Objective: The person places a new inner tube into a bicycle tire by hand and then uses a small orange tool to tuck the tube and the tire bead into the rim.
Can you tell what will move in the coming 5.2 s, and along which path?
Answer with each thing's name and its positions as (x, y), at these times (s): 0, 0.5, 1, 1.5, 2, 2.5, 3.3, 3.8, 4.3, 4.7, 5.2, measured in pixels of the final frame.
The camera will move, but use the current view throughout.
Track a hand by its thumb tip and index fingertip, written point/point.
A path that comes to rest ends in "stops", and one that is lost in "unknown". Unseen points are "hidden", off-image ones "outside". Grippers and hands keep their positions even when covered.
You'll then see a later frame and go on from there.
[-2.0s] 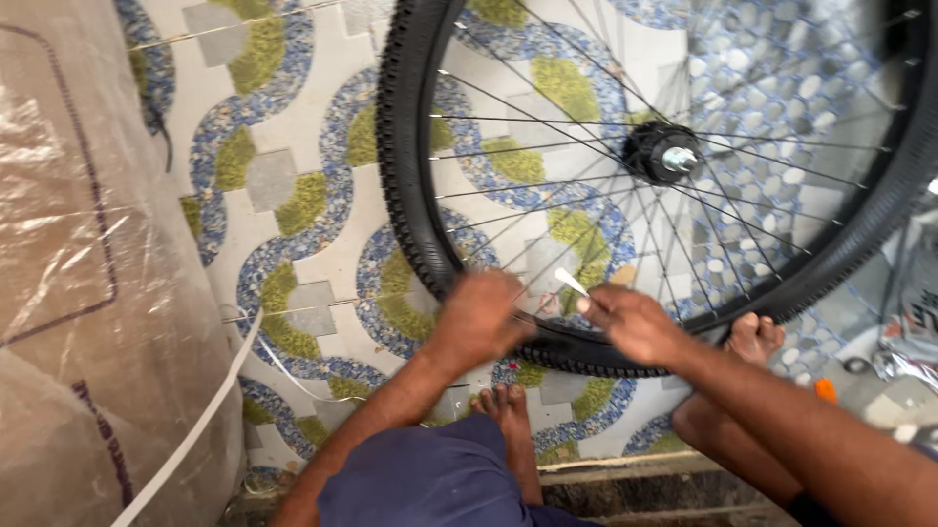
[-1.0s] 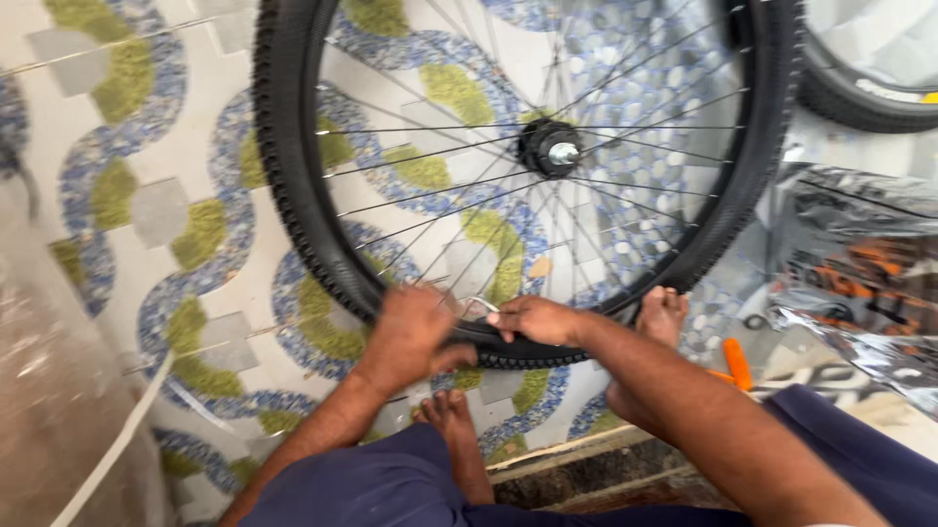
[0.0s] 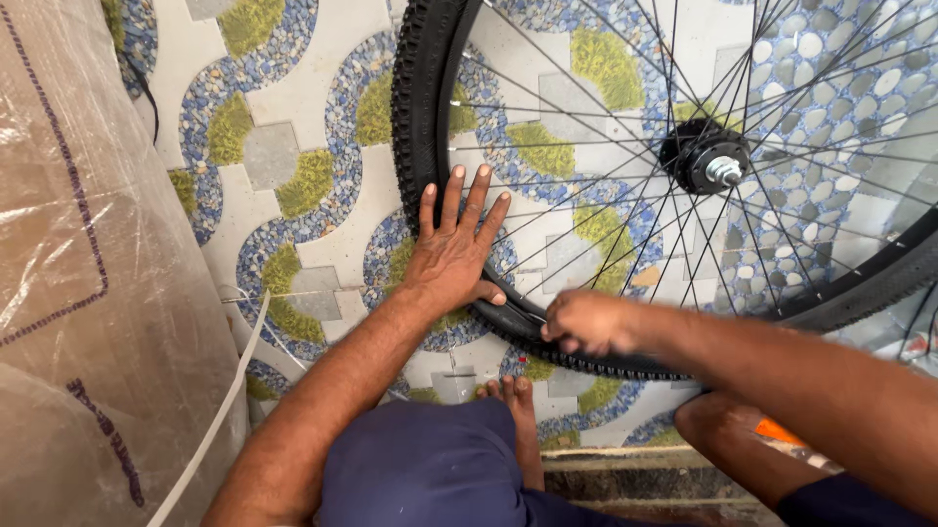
bicycle wheel with black tire: (705, 157) (703, 150) (708, 132) (695, 130) (698, 133) (694, 141) (691, 142) (695, 126) (701, 118) (687, 109) (683, 112)
metal tire lever: (541, 321) (524, 336) (587, 264) (593, 297) (566, 294) (570, 291) (534, 324) (528, 327) (581, 264) (579, 283) (569, 278)
left hand: (504, 307)/(504, 195) (507, 306)/(518, 244) (542, 329)/(544, 296) (559, 339)/(570, 321) (529, 339)/(549, 302) (505, 303)/(506, 191) (510, 303)/(512, 193) (513, 304)/(516, 212) (546, 330)/(545, 291) (555, 342)/(571, 304) (554, 347)/(571, 298)
right hand: (547, 333)/(549, 342) (505, 346)/(508, 363) (599, 288)/(609, 283) (595, 313)/(609, 337) (567, 306)/(578, 330) (584, 312)/(595, 304) (536, 337)/(536, 348) (517, 341)/(513, 360) (595, 280)/(611, 284) (587, 297)/(592, 317) (576, 292)/(588, 320)

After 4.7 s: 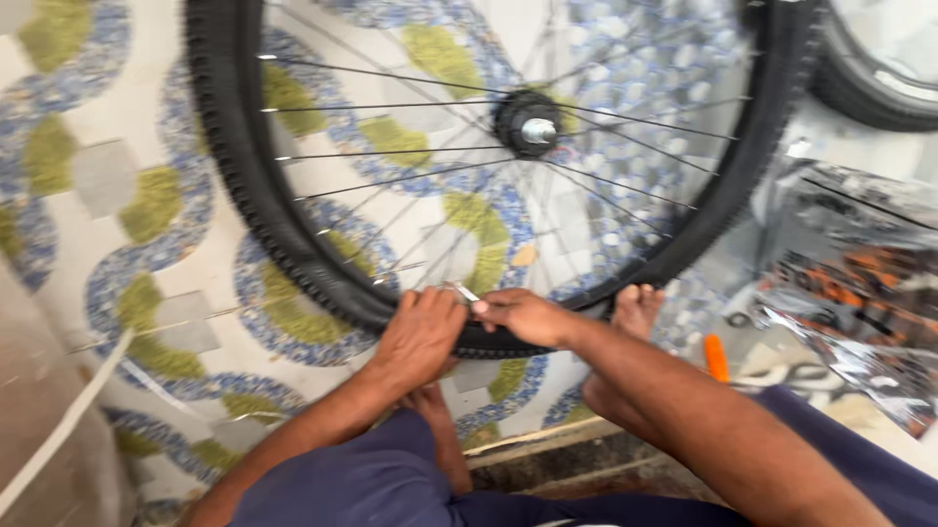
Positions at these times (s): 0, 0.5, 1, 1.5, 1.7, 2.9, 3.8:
bicycle wheel with black tire: (528, 123) (527, 127) (520, 135) (529, 153) (535, 152) (536, 141) (533, 125)
metal tire lever: (469, 296) (459, 292) (459, 305) (469, 328) (463, 333) (539, 317) (523, 344)
left hand: (454, 358)/(461, 317) (454, 363)/(461, 312) (435, 351)/(429, 292) (399, 328)/(368, 246) (401, 327)/(372, 244) (406, 301)/(371, 242) (402, 293)/(371, 240)
right hand: (477, 308)/(487, 327) (467, 305)/(484, 331) (461, 314)/(481, 325) (485, 330)/(484, 337) (470, 339)/(491, 337) (546, 317)/(554, 320) (514, 366)/(514, 376)

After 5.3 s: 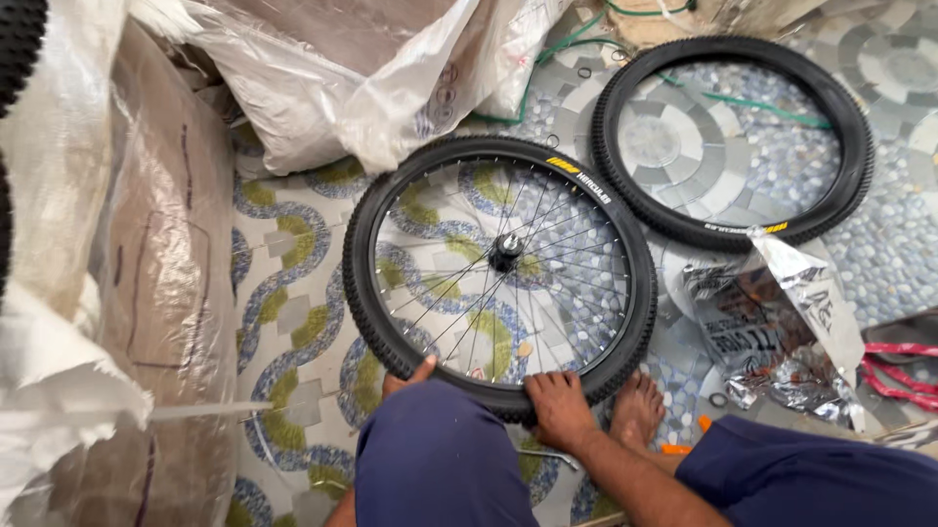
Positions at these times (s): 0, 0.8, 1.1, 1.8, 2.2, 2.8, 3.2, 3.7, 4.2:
bicycle wheel with black tire: (503, 259) (525, 270) (525, 270) (488, 266) (504, 267) (492, 269) (498, 266) (484, 272) (484, 272)
orange spoke reflector: hidden hidden (744, 456) (689, 380) (667, 336) (610, 363) (586, 381) (515, 386) (507, 390)
left hand: (431, 378)/(415, 371) (376, 309)/(363, 306) (411, 327)/(385, 282) (495, 408)/(500, 383) (463, 412)/(474, 386) (432, 399)/(415, 406) (434, 391)/(422, 393) (504, 383)/(510, 377) (494, 386)/(495, 382)
right hand: (534, 429)/(527, 385) outside (708, 412)/(717, 410) (680, 383)/(695, 382) (658, 339)/(674, 333) (612, 363)/(631, 354) (593, 381)/(596, 372) (532, 392)/(528, 382) (513, 398)/(512, 375)

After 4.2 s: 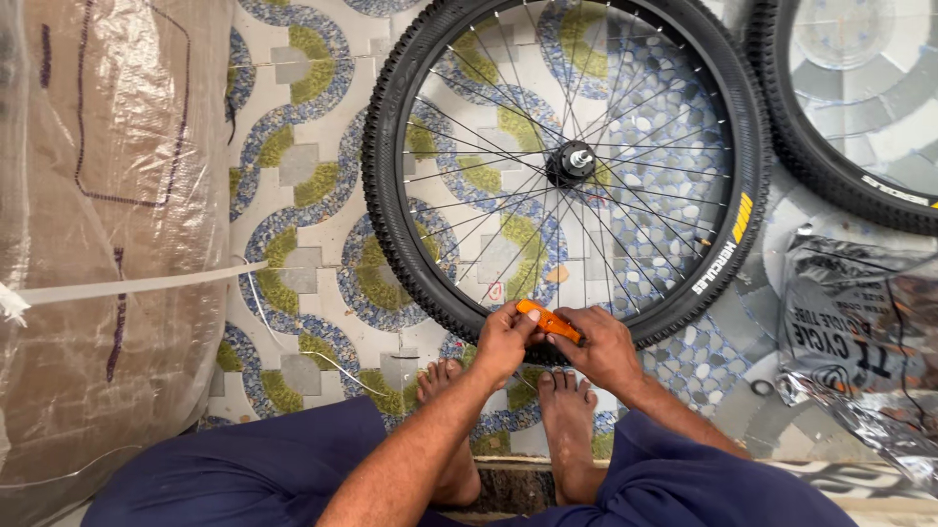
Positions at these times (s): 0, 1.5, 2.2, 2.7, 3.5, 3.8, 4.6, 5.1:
orange spoke reflector: (548, 321) (581, 270) (625, 259) (920, 276) outside outside (613, 277) (559, 286)
left hand: (533, 310)/(535, 303) (539, 352)/(532, 314) (555, 324)/(553, 279) (567, 331)/(566, 291) (571, 363)/(570, 287) (573, 361)/(573, 288) (571, 365)/(568, 293) (567, 339)/(568, 303)
right hand: (553, 336)/(561, 309) (577, 304)/(578, 281) (585, 314)/(581, 291) (743, 399)/(760, 398) (754, 325)/(761, 318) (767, 294)/(769, 280) (632, 319)/(633, 307) (575, 322)/(575, 314)

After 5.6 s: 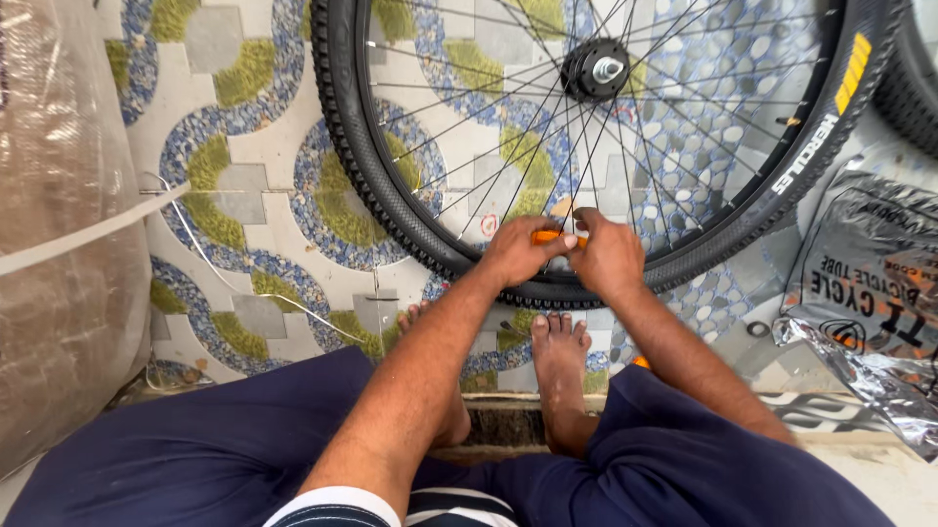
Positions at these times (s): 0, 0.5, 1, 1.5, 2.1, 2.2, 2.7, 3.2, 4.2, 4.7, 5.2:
bicycle wheel with black tire: (596, 70) (596, 70) (615, 76) (590, 66) (593, 94) (581, 91) (592, 82) (592, 82) (598, 92) (592, 97) (584, 90)
orange spoke reflector: (554, 236) (546, 226) (787, 270) hidden hidden hidden hidden hidden hidden hidden hidden
orange spoke reflector: hidden hidden hidden (680, 355) (775, 352) (763, 308) (574, 238) (570, 262) (582, 269) (552, 271) (557, 243)
left hand: (567, 246)/(554, 228) (569, 234)/(555, 231) (542, 226)/(528, 218) (469, 207)/(452, 164) (447, 219)/(431, 171) (450, 220)/(432, 177) (565, 252)/(567, 238) (555, 257)/(553, 252) (511, 270)/(502, 237) (506, 275)/(494, 243) (530, 290)/(522, 273)
right hand: (563, 243)/(579, 217) (556, 245)/(571, 228) (688, 281)/(701, 263) (678, 350)/(687, 340) (765, 344)/(791, 329) (775, 319)/(800, 298) (604, 258)/(608, 248) (580, 286)/(593, 258) (589, 286)/(603, 262) (561, 295)/(569, 272) (568, 271)/(579, 248)

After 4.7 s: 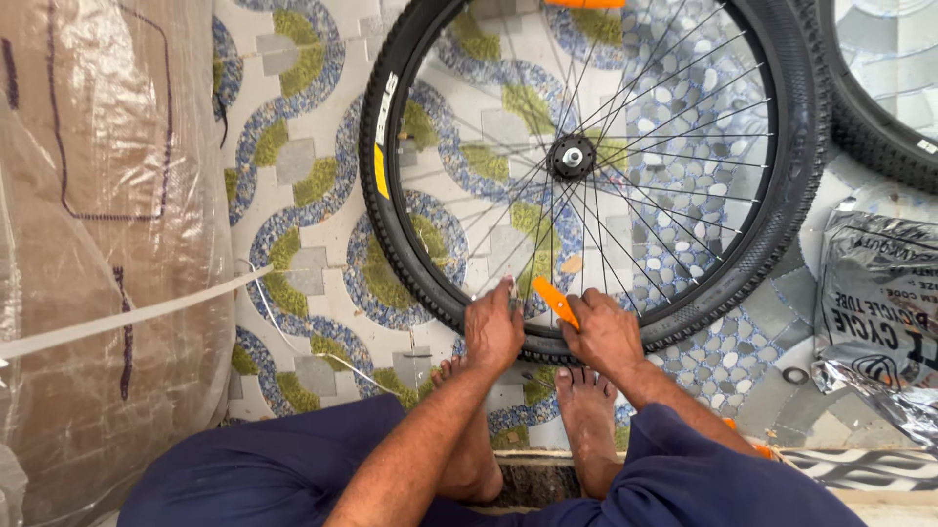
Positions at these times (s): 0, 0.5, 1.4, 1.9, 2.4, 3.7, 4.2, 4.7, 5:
orange spoke reflector: (555, 302) (558, 276) (558, 273) (570, 307) (569, 303) (558, 276) (559, 286) stops
left hand: (516, 306)/(504, 278) (539, 320)/(530, 304) (546, 333)/(537, 316) (554, 319)/(547, 310) (540, 303)/(563, 280) (537, 321)/(525, 278) (532, 307)/(531, 272) (570, 309)/(565, 276) (561, 304)/(559, 274)
right hand: (565, 322)/(571, 302) (570, 301)/(577, 280) (558, 299)/(568, 282) (566, 336)/(578, 312) (579, 327)/(586, 300) (572, 300)/(583, 289) (580, 301)/(577, 280) (589, 307)/(583, 282) (731, 309)/(745, 301)

